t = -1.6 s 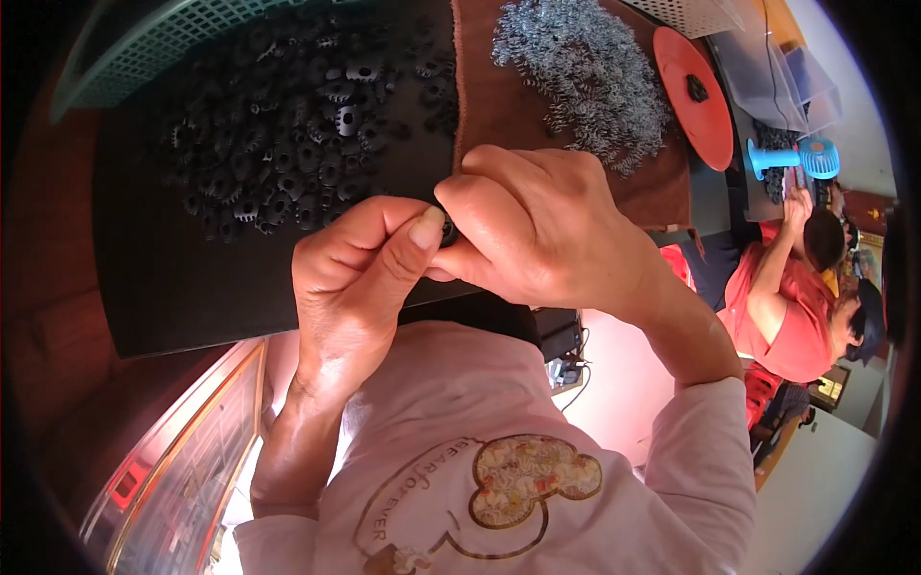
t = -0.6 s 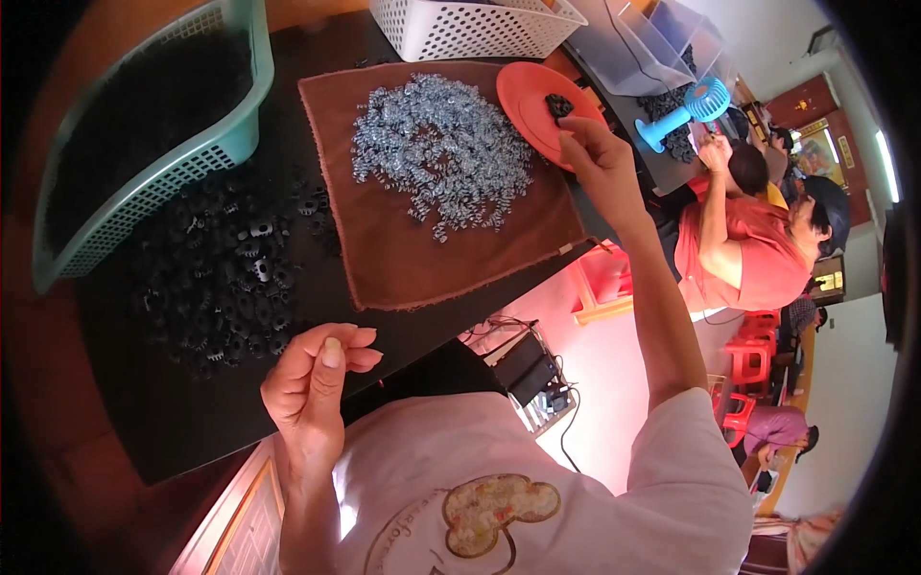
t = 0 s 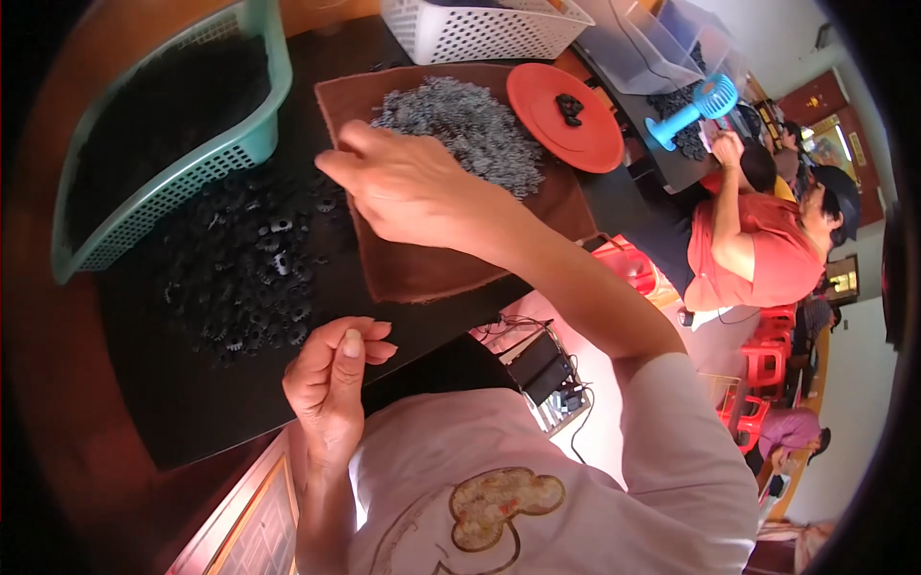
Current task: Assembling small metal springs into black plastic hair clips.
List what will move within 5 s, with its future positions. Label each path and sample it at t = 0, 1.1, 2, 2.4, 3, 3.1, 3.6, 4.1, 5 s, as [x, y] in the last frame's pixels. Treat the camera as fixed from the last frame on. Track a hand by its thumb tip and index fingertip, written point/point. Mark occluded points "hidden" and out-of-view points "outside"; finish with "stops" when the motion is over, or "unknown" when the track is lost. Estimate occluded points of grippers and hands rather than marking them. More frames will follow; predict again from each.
black plastic hair clip: hidden [329, 246] [317, 309] [313, 329] [348, 342] [347, 338] [356, 340] stops
left hand: [352, 335]/[368, 326] [376, 339]/[383, 330] [302, 337]/[335, 313] [297, 351]/[328, 335] [325, 346]/[357, 342] [328, 345]/[359, 342] [336, 348]/[364, 343] [343, 344]/[369, 342] unknown
right hand: [361, 193]/[347, 177] [344, 252]/[349, 237] [331, 316]/[306, 300] [327, 343]/[308, 315] [381, 248]/[374, 233] [381, 224]/[376, 212] [455, 216]/[447, 211] [444, 228]/[431, 221] [423, 218]/[428, 214]

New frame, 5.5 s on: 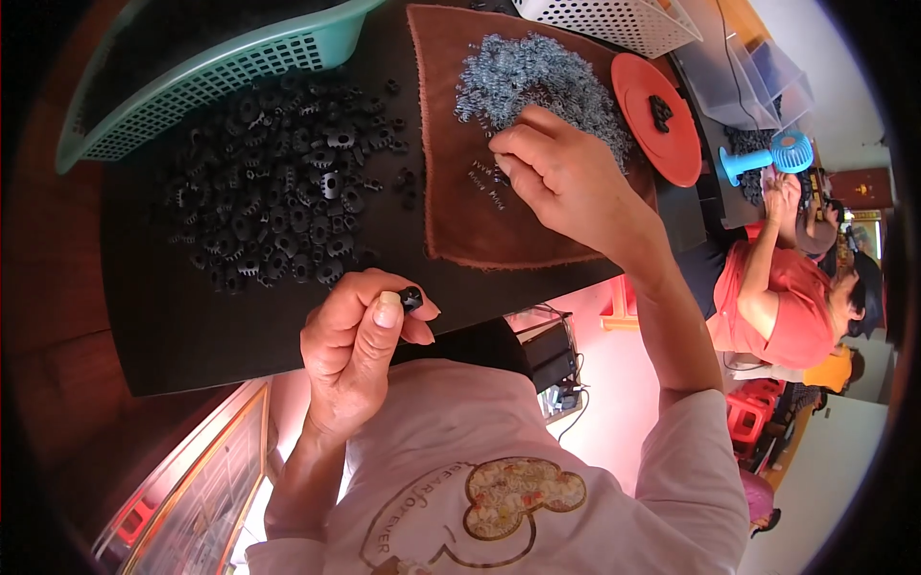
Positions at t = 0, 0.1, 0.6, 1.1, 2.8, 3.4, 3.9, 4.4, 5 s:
black plastic hair clip: [410, 298] [411, 298] [406, 295] [392, 288] [363, 293] [389, 302] [394, 298] [406, 288] [371, 281]
small metal spring: hidden hidden [499, 168] [442, 232] hidden hidden hidden hidden hidden
left hand: [390, 300]/[415, 301] [390, 300]/[415, 301] [383, 294]/[411, 297] [366, 289]/[403, 292] [324, 287]/[379, 295] [356, 293]/[399, 304] [360, 294]/[402, 297] [372, 286]/[414, 297] [338, 282]/[382, 280]
right hand: [509, 165]/[518, 163] [498, 167]/[507, 162] [510, 154]/[505, 147] [456, 219]/[456, 212] [440, 224]/[425, 201] [410, 191]/[401, 173] [398, 183]/[402, 175] [396, 174]/[369, 161] [385, 210]/[389, 199]

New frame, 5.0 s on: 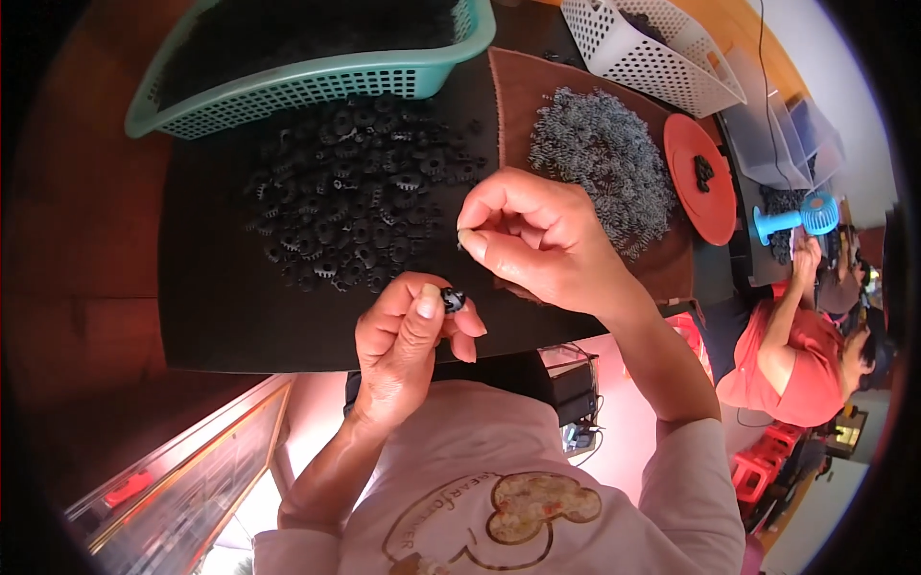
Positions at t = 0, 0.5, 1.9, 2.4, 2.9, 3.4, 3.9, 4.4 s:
black plastic hair clip: [452, 299] [451, 296] [470, 298] [475, 299] [482, 310] [590, 242] [703, 171] hidden
small black plastic insert: [462, 244] [467, 289] [474, 286] hidden hidden hidden hidden hidden
left hand: [425, 295]/[459, 300] [421, 290]/[457, 292] [458, 302]/[478, 306] [454, 301]/[477, 296] [464, 309]/[481, 308] [461, 306]/[489, 302] [466, 312]/[493, 315] [474, 318]/[496, 321]
right hand: [474, 239]/[480, 231] [484, 289]/[487, 288] [492, 283]/[499, 284] [473, 324]/[495, 278] [482, 311]/[508, 297] [582, 260]/[607, 219] [703, 193]/[700, 180] [544, 211]/[538, 200]

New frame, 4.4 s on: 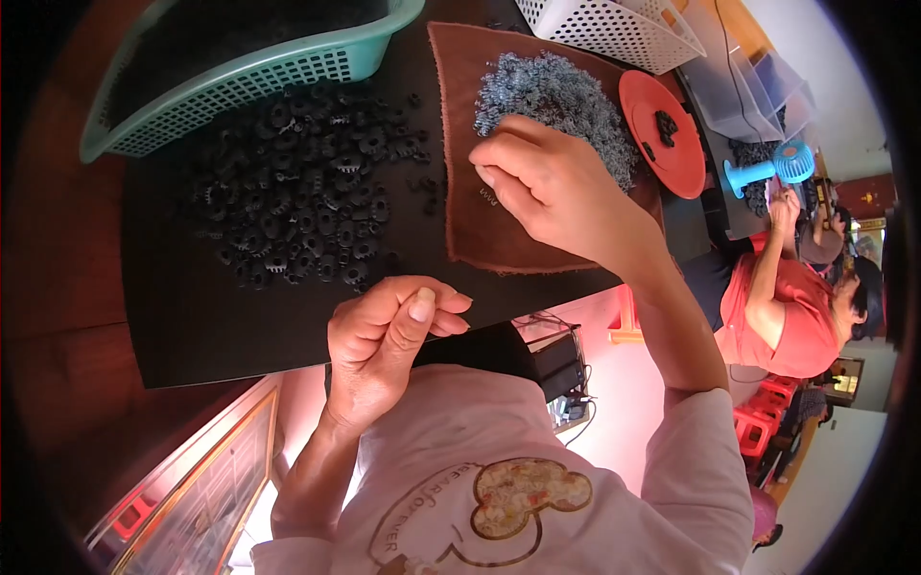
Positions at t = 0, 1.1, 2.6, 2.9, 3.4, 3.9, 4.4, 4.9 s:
black plastic hair clip: hidden hidden [400, 261] [401, 273] [417, 298] [401, 302] [385, 281] [387, 268]
small metal spring: [517, 181] [517, 181] [517, 181] [517, 181] [518, 182] [519, 183] [507, 182] [399, 265]
left hand: [427, 297]/[453, 298] [438, 294]/[456, 293] [381, 272]/[411, 258] [365, 269]/[406, 266] [392, 283]/[418, 291] [375, 295]/[406, 293] [353, 273]/[392, 279] [348, 262]/[397, 266]
right hand: [493, 177]/[486, 166] [418, 174]/[421, 163] [429, 276]/[442, 261] [428, 288]/[414, 256] [501, 248]/[501, 226] [533, 192]/[534, 183] [527, 183]/[517, 174] [427, 256]/[421, 259]

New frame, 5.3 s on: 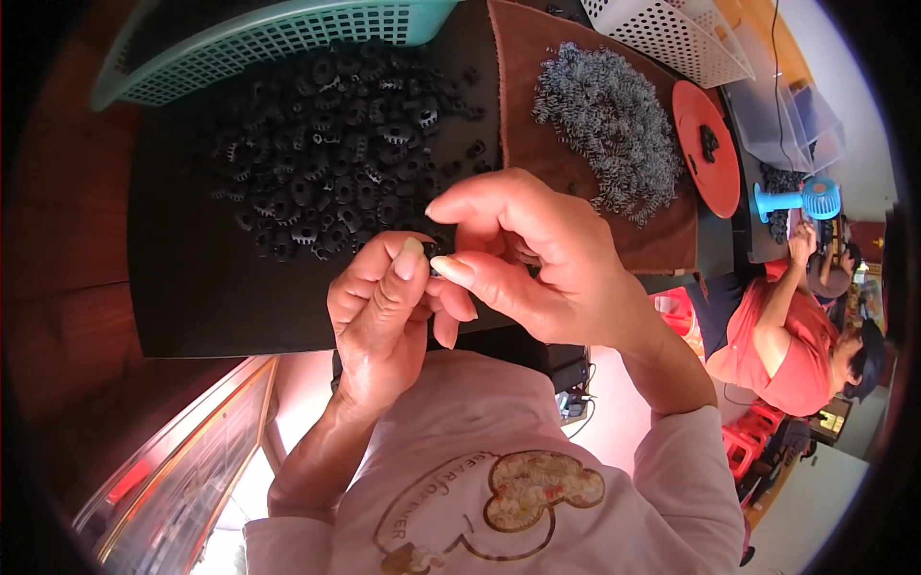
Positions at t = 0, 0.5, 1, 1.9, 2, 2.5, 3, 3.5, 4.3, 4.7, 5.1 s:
black plastic hair clip: [429, 256] [470, 295] [458, 301] [444, 282] [445, 282] [445, 273] [441, 280] [452, 275] [475, 286] [471, 288] [469, 297]
small black plastic insert: hidden hidden hidden hidden [465, 166] [483, 233] [471, 264] [469, 266] [477, 274] stops
left hand: [394, 250]/[443, 261] [429, 276]/[465, 283] [434, 282]/[466, 290] [428, 273]/[458, 282] [429, 273]/[460, 281] [414, 266]/[453, 261] [407, 264]/[449, 262] [413, 267]/[455, 260] [440, 271]/[467, 276] [435, 272]/[461, 282] [448, 279]/[473, 290]
right hand: [460, 263]/[456, 241] [478, 292]/[469, 279] [494, 276]/[496, 248] [474, 177]/[468, 161] [477, 182]/[471, 165] [474, 252]/[499, 237] [492, 249]/[487, 257] [485, 258]/[490, 260] [495, 279]/[507, 283] [487, 280]/[499, 288] [495, 277]/[506, 282]

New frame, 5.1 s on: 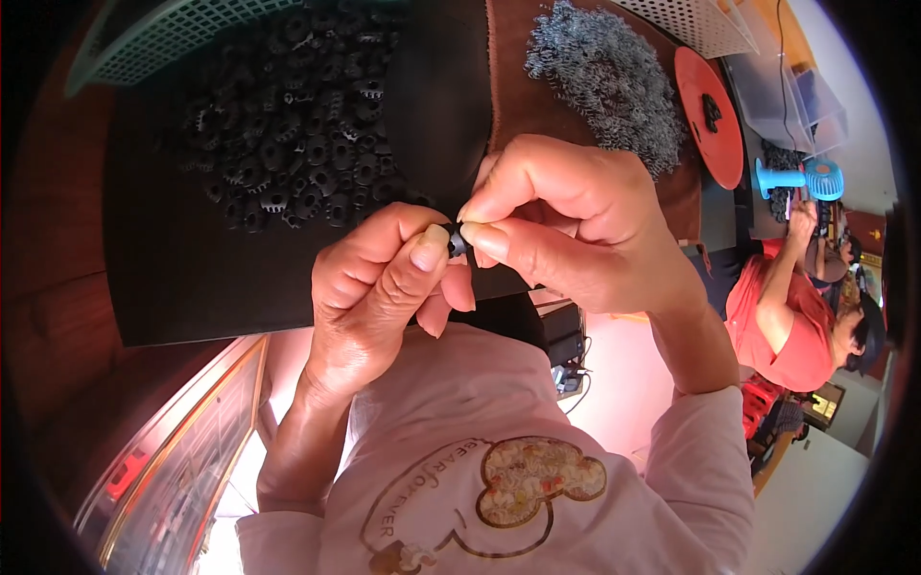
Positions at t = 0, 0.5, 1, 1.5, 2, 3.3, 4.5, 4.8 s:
black plastic hair clip: [453, 241] [474, 243] [467, 228] [481, 240] [628, 153] [726, 121] stops
small black plastic insert: [460, 227] [465, 226] [468, 205] hidden hidden hidden hidden hidden
black plastic hair clip: hidden hidden hidden hidden hidden [441, 65] [417, 205] [418, 208]
left hand: [432, 233]/[461, 248] [452, 245]/[478, 258] [448, 234]/[479, 245] [446, 239]/[473, 231] [451, 240]/[486, 239] [475, 250]/[493, 242] [381, 199]/[422, 192] [376, 199]/[415, 193]
right hand: [486, 228]/[499, 235] [488, 220]/[501, 228] [473, 238]/[499, 214] [472, 247]/[514, 226] [600, 182]/[627, 138] [461, 84]/[460, 73] [513, 205]/[517, 195] [610, 132]/[611, 128]

